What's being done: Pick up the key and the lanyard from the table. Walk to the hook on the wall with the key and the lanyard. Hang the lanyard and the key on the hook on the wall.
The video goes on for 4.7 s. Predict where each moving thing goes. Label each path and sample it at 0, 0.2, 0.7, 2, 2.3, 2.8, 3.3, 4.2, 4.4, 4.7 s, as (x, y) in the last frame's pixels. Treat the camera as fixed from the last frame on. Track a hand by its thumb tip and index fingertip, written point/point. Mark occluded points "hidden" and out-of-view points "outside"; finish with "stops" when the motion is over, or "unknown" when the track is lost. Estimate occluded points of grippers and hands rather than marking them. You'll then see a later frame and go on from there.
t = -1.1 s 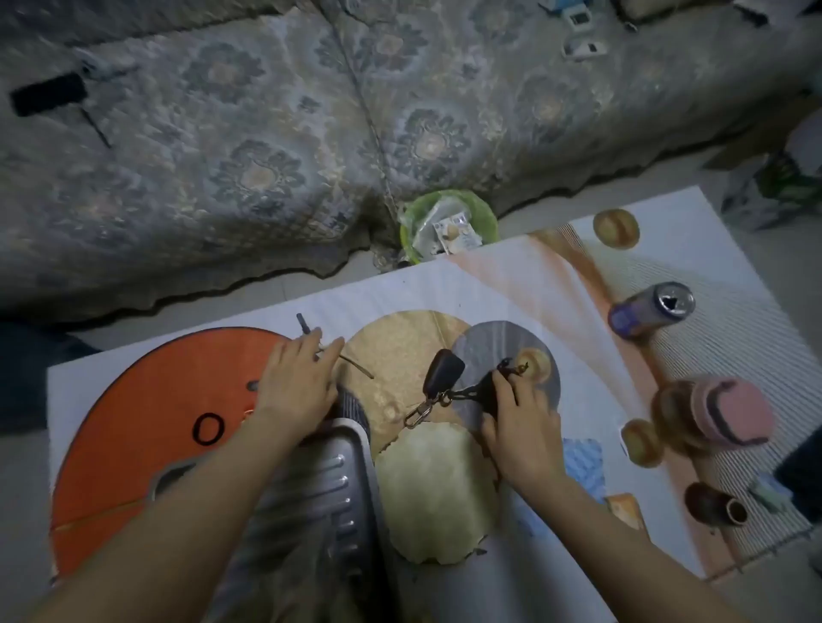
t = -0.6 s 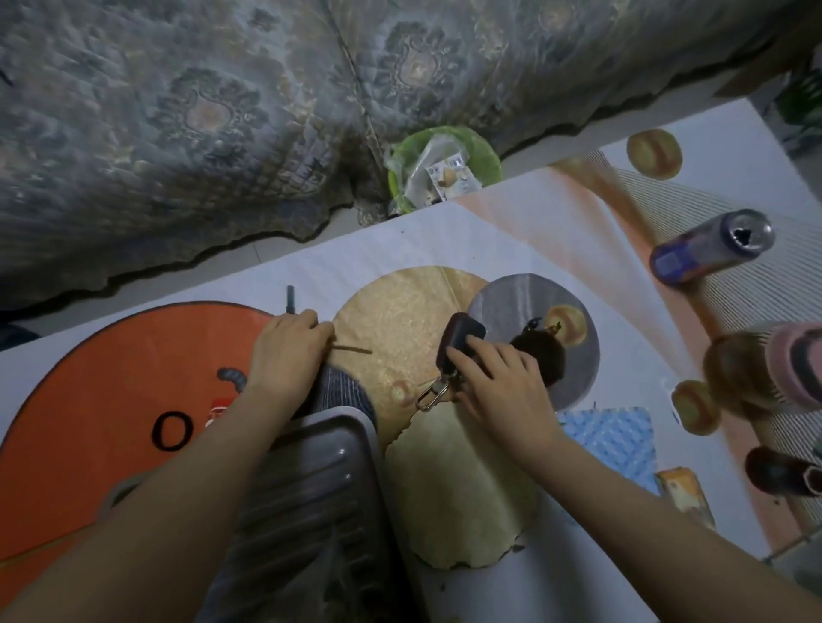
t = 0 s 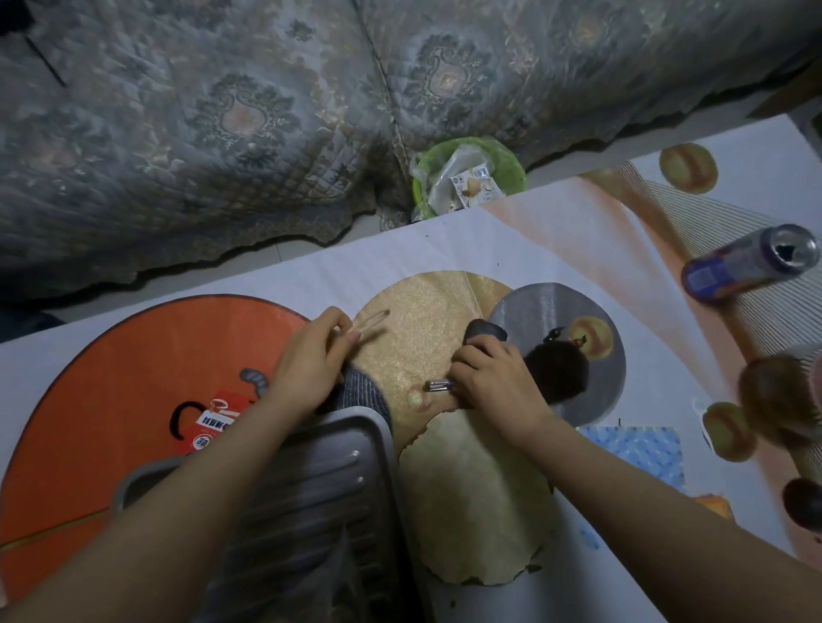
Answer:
black car key with carabiner and pom-pom: (501, 353) (507, 356) (531, 392) hidden hidden hidden hidden hidden hidden hidden
cream loop lanyard with cat charm: (339, 337) (341, 331) (350, 314) hidden hidden hidden hidden hidden hidden hidden
left hand: (356, 330)/(350, 339) (347, 321)/(346, 334) (363, 237)/(364, 250) unknown
right hand: (455, 384)/(456, 377) (449, 354)/(453, 362) (560, 287)/(555, 311) unknown

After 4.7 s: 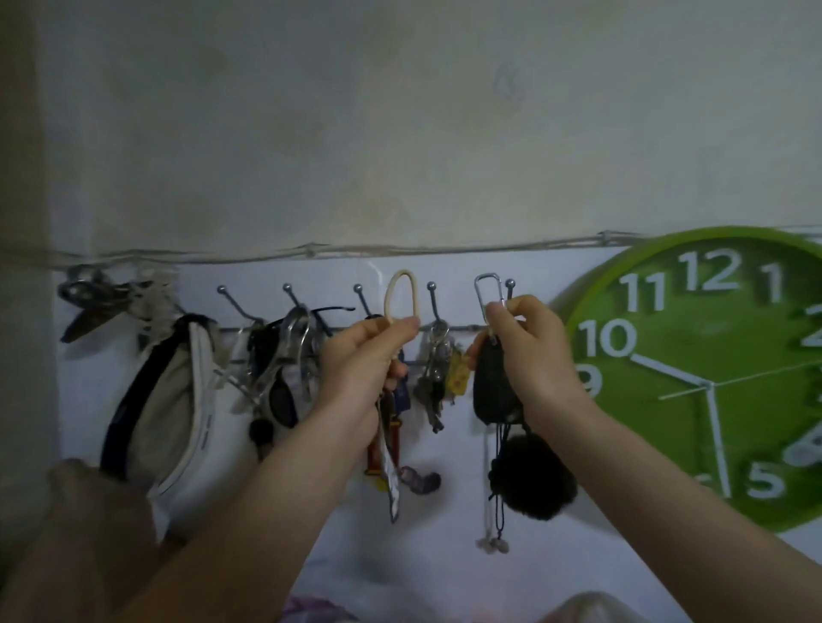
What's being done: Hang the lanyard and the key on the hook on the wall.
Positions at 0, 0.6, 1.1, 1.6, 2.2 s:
black car key with carabiner and pom-pom: (503, 396) (420, 375) (401, 413) stops
cream loop lanyard with cat charm: (389, 409) (344, 387) (335, 402) (330, 414) (350, 415)
left hand: (417, 320)/(409, 328) (370, 304)/(364, 312) (365, 323)/(360, 327) (343, 316)/(348, 334) (358, 339)/(355, 358)
right hand: (490, 295)/(485, 318) (429, 298)/(424, 318) (425, 326)/(447, 315) (361, 297)/(359, 305) (396, 338)/(390, 344)

